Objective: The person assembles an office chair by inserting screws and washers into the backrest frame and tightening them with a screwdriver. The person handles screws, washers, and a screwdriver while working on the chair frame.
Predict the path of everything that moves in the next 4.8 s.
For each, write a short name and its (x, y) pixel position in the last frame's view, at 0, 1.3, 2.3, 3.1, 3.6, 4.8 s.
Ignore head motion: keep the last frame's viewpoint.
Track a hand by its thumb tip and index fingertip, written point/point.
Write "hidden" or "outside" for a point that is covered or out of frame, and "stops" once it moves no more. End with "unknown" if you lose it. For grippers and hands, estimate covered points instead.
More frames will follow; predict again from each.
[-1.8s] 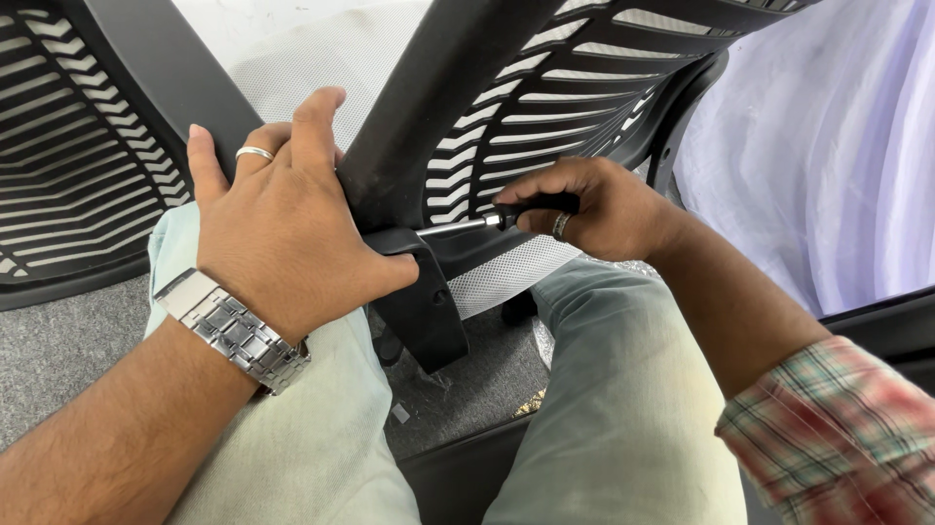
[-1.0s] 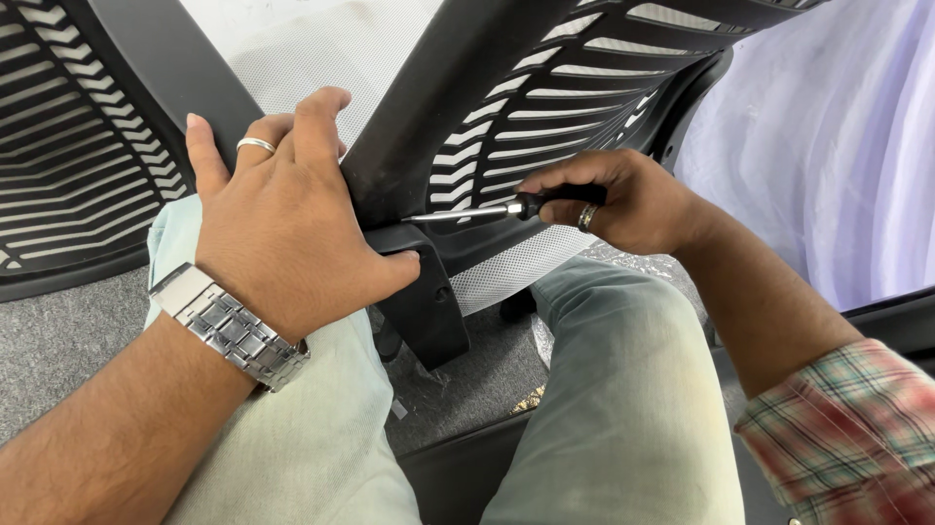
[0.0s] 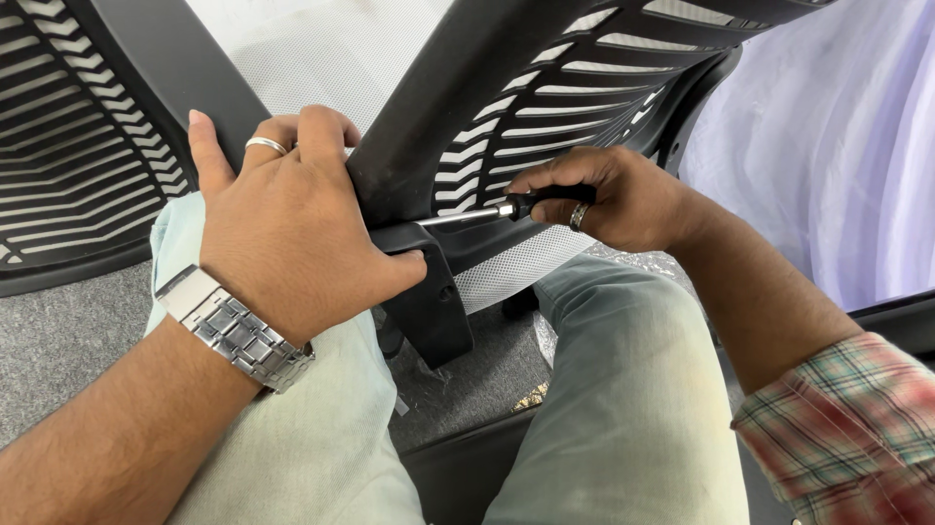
black-handled screwdriver: (511, 209) (528, 281) (495, 351) (498, 357) (493, 352) (598, 364)
office chair with gray mesh seat: (522, 134) (528, 148) (524, 154) (523, 157) (524, 156) (512, 158)
left hand: (412, 259)/(338, 142) (386, 218)/(341, 183) (360, 198)/(341, 192) (357, 194)/(332, 188) (361, 192)/(329, 181) (336, 168)/(286, 166)
right hand: (536, 218)/(512, 192) (548, 296)/(528, 293) (507, 384)/(506, 355) (514, 381)/(503, 368) (506, 387)/(503, 363) (617, 389)/(601, 384)

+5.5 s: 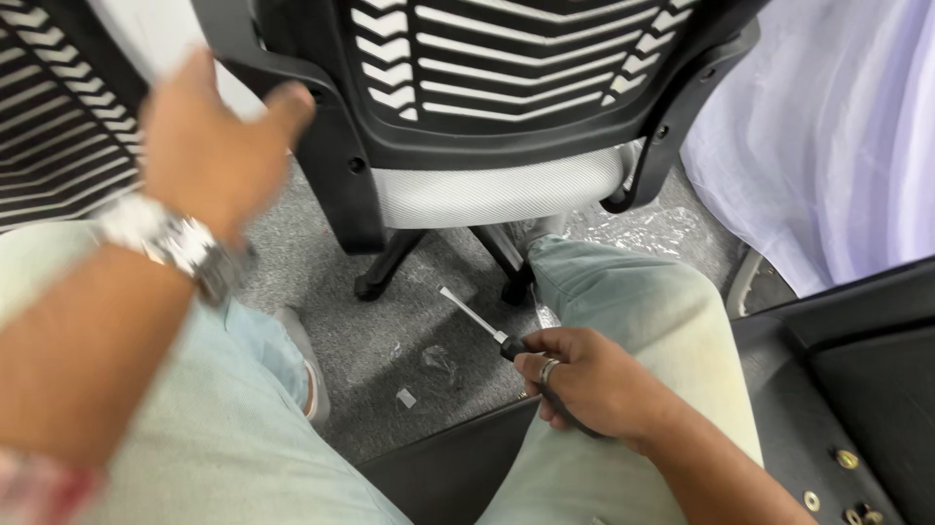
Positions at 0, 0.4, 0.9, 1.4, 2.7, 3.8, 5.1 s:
black-handled screwdriver: (505, 341) (473, 334) (440, 328) (433, 337) (412, 317) (426, 313) (425, 301)
left hand: (298, 92)/(220, 58) (419, 270)/(407, 302) (454, 310)/(456, 317) (448, 330)/(452, 336) (429, 299)/(428, 320) (442, 295)/(441, 313) (451, 283)/(445, 297)
right hand: (519, 360)/(512, 376) (485, 364)/(477, 357) (485, 325)/(476, 325) (487, 338)/(493, 342) (463, 361)/(470, 368) (466, 363)/(478, 375) (471, 280)/(477, 287)

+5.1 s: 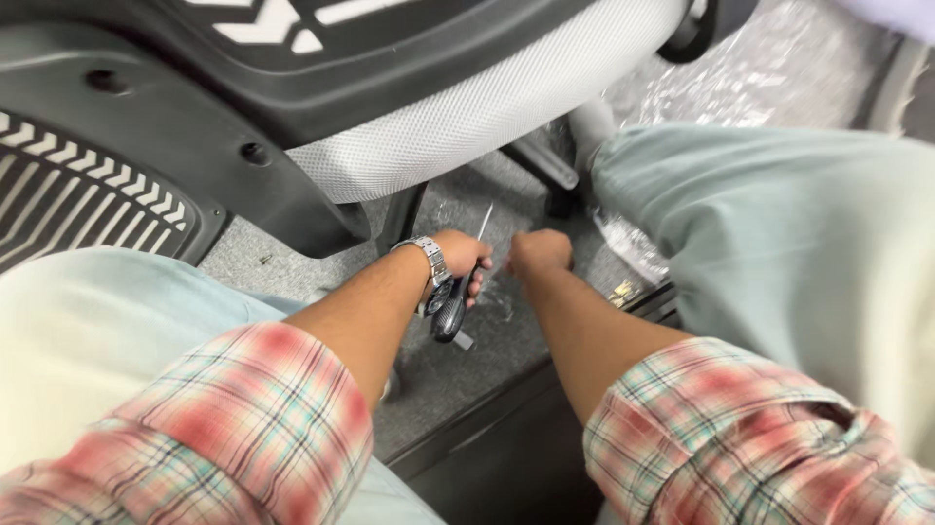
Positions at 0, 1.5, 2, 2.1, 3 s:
black-handled screwdriver: (469, 271) (317, 234) (377, 279) (376, 291) (455, 353)
office chair with gray mesh seat: (394, 80) (394, 80) (511, 87) (489, 99) (436, 149)
small metal screw: hidden hidden (470, 192) (473, 202) (571, 271)
left hand: (491, 248)/(488, 264) (284, 158)/(315, 210) (373, 195)/(427, 256) (375, 201)/(434, 271) (463, 224)/(511, 268)
right hand: (512, 241)/(519, 247) (448, 243)/(453, 240) (478, 199)/(484, 199) (480, 210)/(488, 206) (576, 282)/(569, 284)

